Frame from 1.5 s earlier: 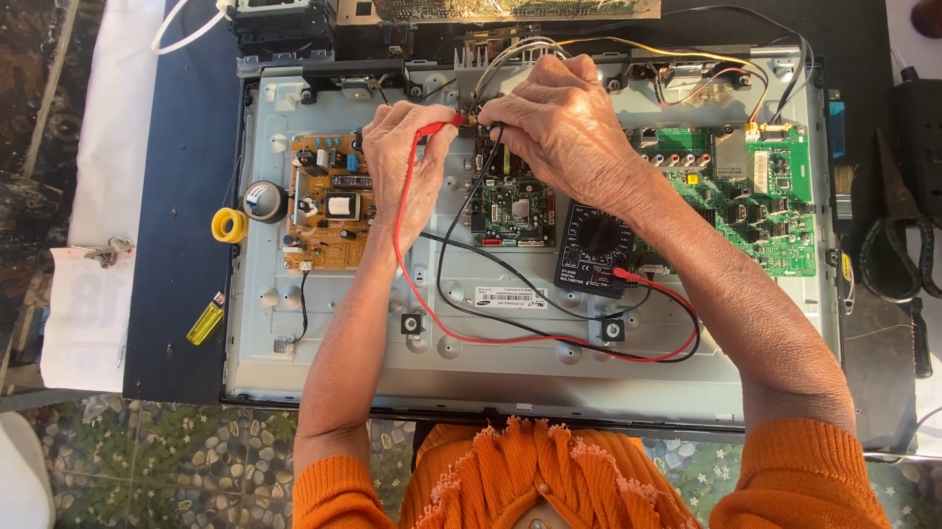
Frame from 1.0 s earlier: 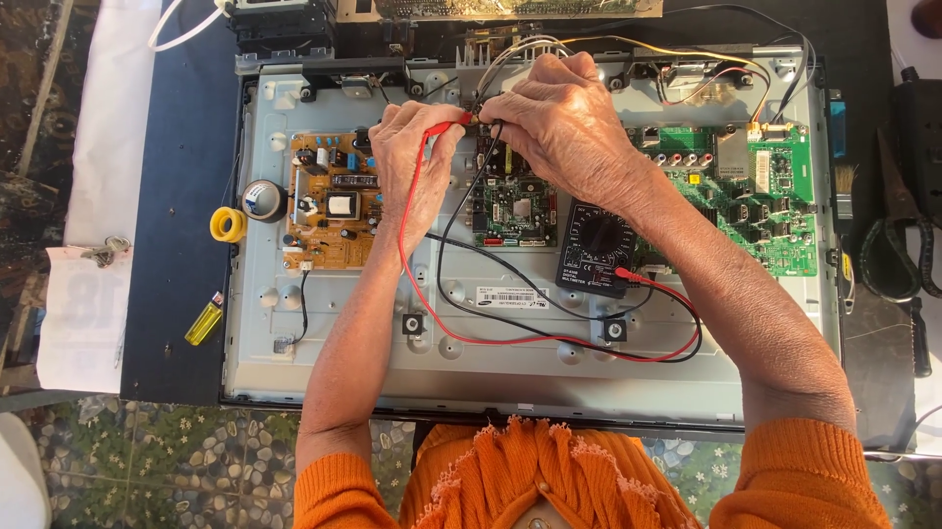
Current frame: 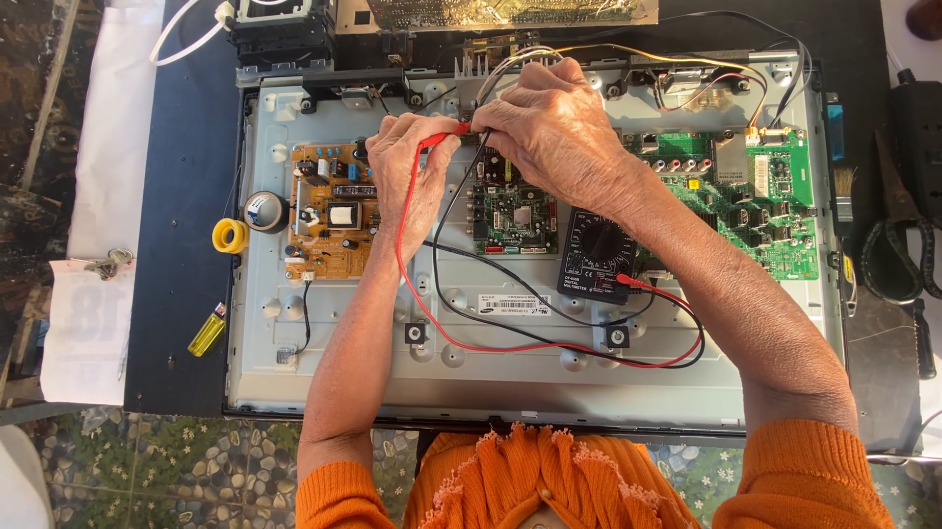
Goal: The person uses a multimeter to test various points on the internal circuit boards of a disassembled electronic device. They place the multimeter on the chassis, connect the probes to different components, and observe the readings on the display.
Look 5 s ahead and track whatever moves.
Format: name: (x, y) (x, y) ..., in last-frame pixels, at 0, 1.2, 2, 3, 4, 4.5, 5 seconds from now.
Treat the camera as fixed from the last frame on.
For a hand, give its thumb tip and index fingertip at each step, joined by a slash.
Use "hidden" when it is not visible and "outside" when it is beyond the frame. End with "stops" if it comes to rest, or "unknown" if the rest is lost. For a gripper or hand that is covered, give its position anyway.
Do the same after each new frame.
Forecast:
right hand: (491, 127)/(481, 128) (490, 122)/(484, 124) (495, 111)/(488, 113) stops

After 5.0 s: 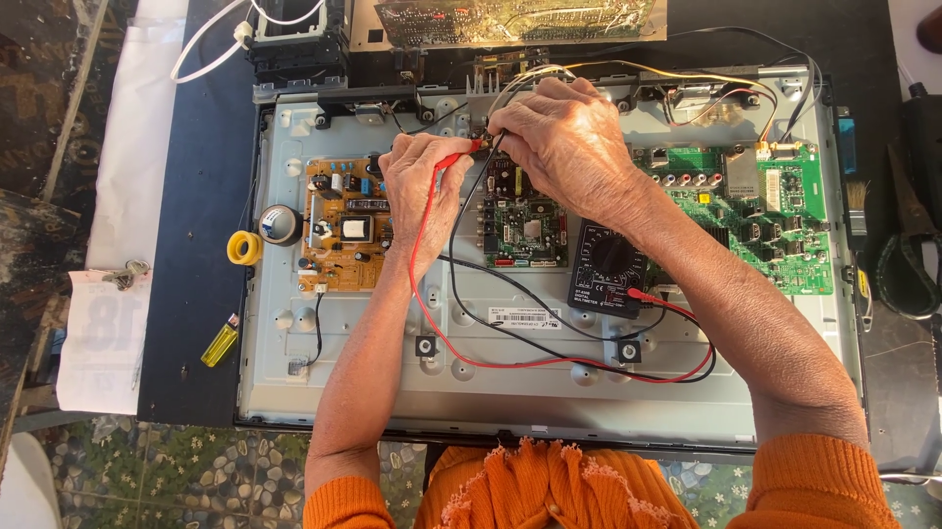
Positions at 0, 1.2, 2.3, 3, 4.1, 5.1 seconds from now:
black test probe: (497, 138) (500, 139) (537, 134) (494, 151) stops
right hand: (507, 129)/(498, 134) (507, 130)/(498, 132) (529, 134)/(526, 130) (493, 148)/(488, 145) (509, 144)/(500, 140) (508, 144)/(499, 141)

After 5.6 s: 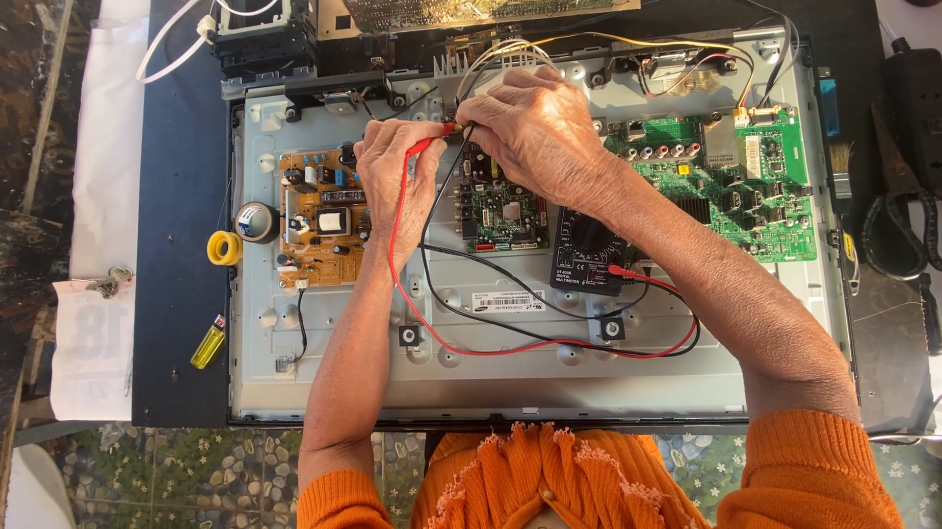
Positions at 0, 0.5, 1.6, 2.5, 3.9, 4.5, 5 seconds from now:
red test probe: (431, 140) (433, 139) (469, 200) (470, 198) (474, 200) (505, 251) (563, 312)
black test probe: (469, 128) (471, 129) (581, 206) (576, 208) (636, 209) (841, 172) (705, 290)
left hand: (443, 140)/(447, 135) (444, 140)/(449, 136) (483, 196)/(483, 193) (486, 194)/(491, 188) (485, 200)/(491, 191) (518, 265)/(510, 248) (566, 322)/(568, 315)
right hand: (478, 126)/(465, 122) (479, 125)/(468, 122) (579, 213)/(571, 195) (572, 210)/(566, 201) (630, 209)/(620, 199) (918, 197)/(890, 170) (729, 326)/(727, 307)

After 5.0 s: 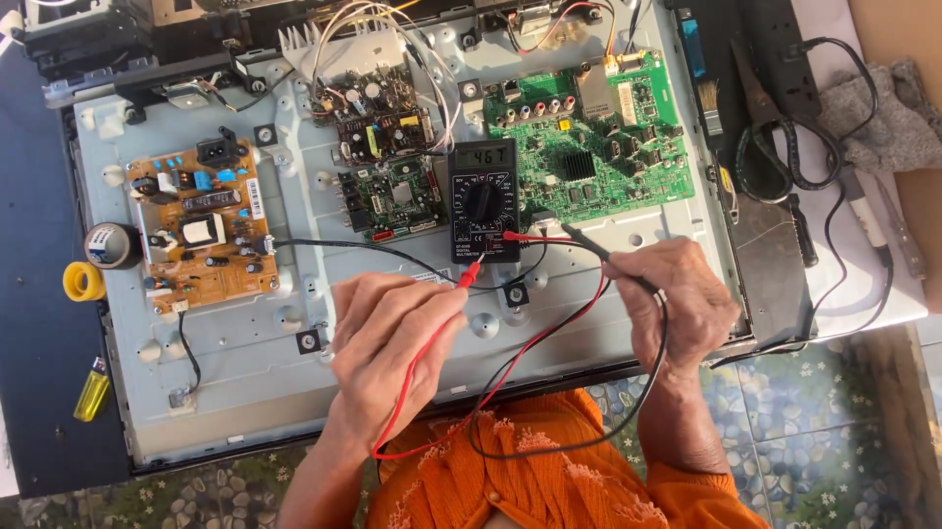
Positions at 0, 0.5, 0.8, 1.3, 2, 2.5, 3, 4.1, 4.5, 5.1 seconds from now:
black digital multimeter: (484, 201) (484, 201) (484, 201) (484, 201) (484, 201) (484, 201) (484, 201) (488, 207) (492, 202) (501, 220)
red test probe: (455, 297) (403, 313) (436, 291) (405, 293) (327, 318) (414, 350) (395, 284) (307, 342) (409, 352) (415, 391)
black test probe: (596, 248) (708, 88) (654, 82) (672, 71) (709, 84) (544, 253) (432, 304) (399, 322) (424, 352) (443, 395)
left hand: (460, 306)/(459, 299) (416, 325)/(406, 313) (440, 300)/(438, 289) (407, 307)/(402, 294) (329, 333)/(323, 321) (416, 376)/(412, 359) (379, 363)/(421, 325) (367, 449)/(367, 404) (386, 452)/(364, 395) (352, 484)/(402, 424)
right hand: (620, 280)/(620, 261) (714, 101)/(711, 91) (646, 87)/(649, 71) (676, 71)/(675, 63) (744, 96)/(728, 98) (527, 345)/(502, 327) (471, 207)/(413, 206) (505, 209)/(476, 150) (509, 205)/(479, 137) (519, 199)/(515, 172)

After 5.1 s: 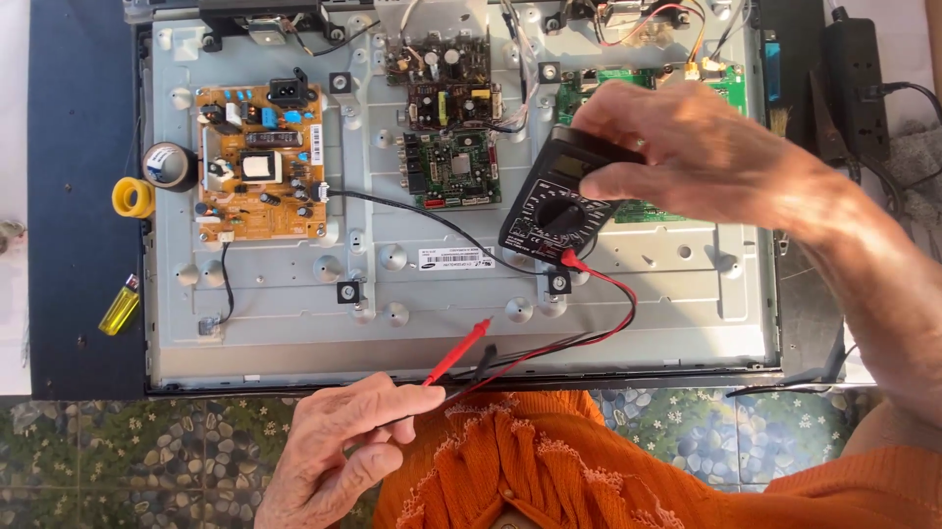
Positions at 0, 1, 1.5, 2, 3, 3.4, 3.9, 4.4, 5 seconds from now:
black digital multimeter: (564, 203) (155, 528) outside outside (58, 173) (72, 179) (67, 178) (72, 183) (60, 178)
red test probe: (458, 353) (258, 419) hidden hidden (18, 112) (11, 124) outside stops
black test probe: (484, 361) (307, 423) (150, 252) outside (56, 84) (63, 96) (45, 100) (45, 107) (39, 99)
left hand: (387, 429)/(438, 383) outside outside outside (42, 161)/(51, 169) (57, 171)/(24, 150) (24, 156)/(24, 171) (35, 134)/outside outside
right hand: (588, 184)/(588, 157) (408, 398)/(386, 366) (654, 268)/(620, 246) (753, 252)/(724, 230) (731, 251)/(713, 227) (730, 254)/(711, 234) (721, 259)/(704, 240) (714, 264)/(698, 243) (708, 264)/(692, 245)

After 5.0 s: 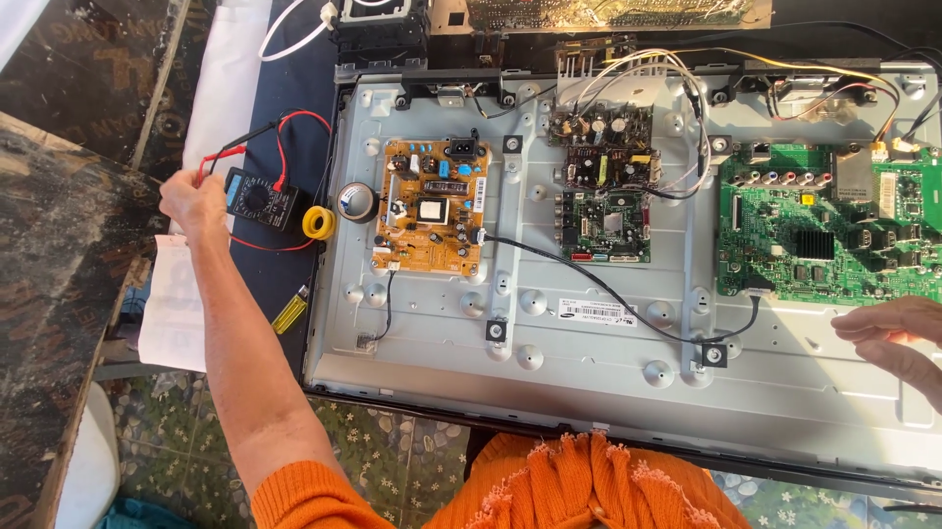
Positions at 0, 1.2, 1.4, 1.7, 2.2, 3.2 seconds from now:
black digital multimeter: (261, 198) (261, 198) (261, 198) (261, 198) (276, 207) (168, 165)
red test probe: (225, 153) (98, 112) (68, 103) (231, 157) (258, 140) hidden
black test probe: (253, 135) hidden hidden (255, 138) (281, 132) (202, 106)
yellow solder spool: (318, 223) (318, 223) (318, 223) (314, 220) (306, 228) (276, 244)
left hand: (215, 180)/(218, 182) (26, 152)/(41, 170) (76, 137)/(81, 168) (206, 173)/(212, 177) (265, 174)/(225, 195) (138, 153)/(141, 139)
right hand: (862, 347)/(840, 323) (881, 358)/(859, 326) (883, 354)/(859, 326) (881, 359)/(858, 331) (879, 357)/(846, 332) (865, 354)/(840, 324)

